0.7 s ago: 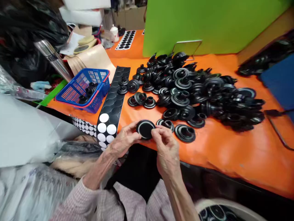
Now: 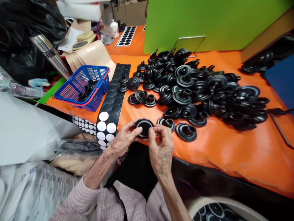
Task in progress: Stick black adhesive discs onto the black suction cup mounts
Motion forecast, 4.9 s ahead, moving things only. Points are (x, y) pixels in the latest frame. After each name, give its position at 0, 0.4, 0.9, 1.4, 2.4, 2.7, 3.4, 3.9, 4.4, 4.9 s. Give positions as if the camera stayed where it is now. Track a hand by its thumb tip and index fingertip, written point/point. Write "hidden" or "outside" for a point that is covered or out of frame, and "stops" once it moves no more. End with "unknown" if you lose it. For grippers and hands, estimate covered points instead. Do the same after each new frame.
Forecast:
black suction cup mount: (144, 128) (140, 128) (96, 94) hidden hidden hidden hidden hidden hidden hidden
black suction cup mount: (166, 125) (166, 125) (166, 125) (166, 125) (166, 125) (166, 125) (167, 123) (153, 126) (153, 132) (153, 132)
black adhesive disc: (144, 128) (140, 128) (96, 94) hidden hidden hidden hidden hidden hidden hidden
black adhesive disc: hidden hidden hidden (116, 119) (143, 117) (127, 131) (192, 142) (166, 136) (154, 132) (153, 132)
left hand: (145, 128)/(147, 122) (141, 127)/(141, 120) (95, 90)/(97, 84) (109, 120)/(106, 119) (108, 123)/(103, 123) (127, 125)/(123, 128) (169, 123)/(169, 118) (154, 127)/(156, 122) (153, 137)/(156, 125) (153, 138)/(156, 125)
right hand: (152, 129)/(151, 132) (146, 129)/(144, 131) (103, 90)/(107, 94) (119, 126)/(117, 119) (147, 115)/(142, 121) (125, 138)/(123, 128) (201, 146)/(196, 144) (174, 136)/(174, 137) (164, 131)/(161, 135) (162, 131)/(160, 135)

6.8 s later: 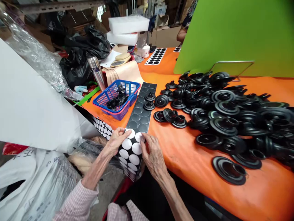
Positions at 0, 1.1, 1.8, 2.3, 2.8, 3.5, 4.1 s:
black suction cup mount: (229, 170) (229, 170) (229, 170) (236, 173) (188, 154) (188, 161) (184, 160)
black adhesive disc: hidden hidden (154, 143) outside (227, 185) (192, 163) (187, 161)
left hand: (133, 132)/(129, 133) (138, 136)/(140, 133) (154, 141)/(152, 141) (248, 181)/(247, 173) (197, 154)/(198, 154) (191, 169)/(194, 155) (187, 162)/(189, 154)
right hand: (143, 142)/(139, 136) (136, 132)/(137, 129) (161, 151)/(157, 144) outside (244, 194)/(239, 193) (208, 168)/(199, 170) (201, 166)/(196, 169)

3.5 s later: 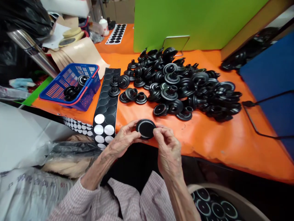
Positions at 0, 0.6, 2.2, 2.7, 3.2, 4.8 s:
round red plastic basket: hidden hidden (8, 110) (49, 118) (132, 107) hidden
left hand: (145, 134)/(148, 122) (142, 129)/(145, 123) (94, 116)/(97, 111) outside/(24, 97) (127, 104)/(111, 93) (166, 124)/(138, 100)
right hand: (155, 129)/(152, 133) (152, 129)/(150, 133) (69, 62)/(75, 67) (52, 107)/(60, 97) unknown

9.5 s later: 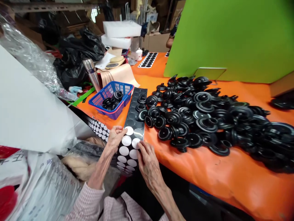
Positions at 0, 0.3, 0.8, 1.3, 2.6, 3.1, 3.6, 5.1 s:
black suction cup mount: (143, 115) (143, 115) (143, 115) (143, 115) (149, 129) (158, 145) (159, 148) (116, 97)
black adhesive disc: hidden hidden hidden (150, 134) (160, 158) (164, 149) (160, 148) (116, 97)
left hand: (128, 129)/(124, 128) (134, 135)/(133, 131) (131, 135)/(133, 129) (127, 131)/(122, 129) (149, 128)/(146, 126) (159, 150)/(158, 136) (159, 153)/(159, 139) (114, 99)/(111, 92)
right hand: (140, 150)/(136, 141) (138, 139)/(137, 132) (140, 135)/(137, 134) (155, 137)/(151, 141) (168, 156)/(168, 149) (173, 150)/(170, 154) (169, 149)/(165, 153) (134, 133)/(133, 131)

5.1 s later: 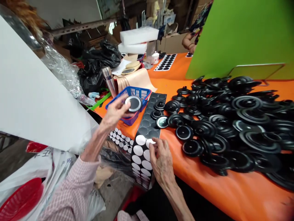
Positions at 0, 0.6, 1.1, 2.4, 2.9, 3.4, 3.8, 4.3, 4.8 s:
black suction cup mount: (162, 122) (162, 122) (162, 122) (157, 131) (156, 133) (152, 138) (158, 147) (163, 151) (162, 151)
black adhesive disc: hidden hidden hidden (175, 149) (172, 125) (165, 141) (168, 154) (164, 152) (163, 152)
left hand: (132, 107)/(129, 99) (143, 135)/(135, 131) (144, 137)/(144, 135) (158, 130)/(153, 129) (153, 132)/(148, 133) (154, 141)/(151, 133) (158, 153)/(158, 137) (163, 158)/(163, 141) (161, 158)/(163, 141)
right hand: (152, 144)/(151, 141) (149, 141)/(146, 135) (144, 133)/(142, 134) (181, 150)/(178, 151) (176, 126)/(176, 126) (173, 141)/(169, 140) (174, 154)/(177, 155) (174, 152)/(172, 157) (172, 151)/(170, 157)

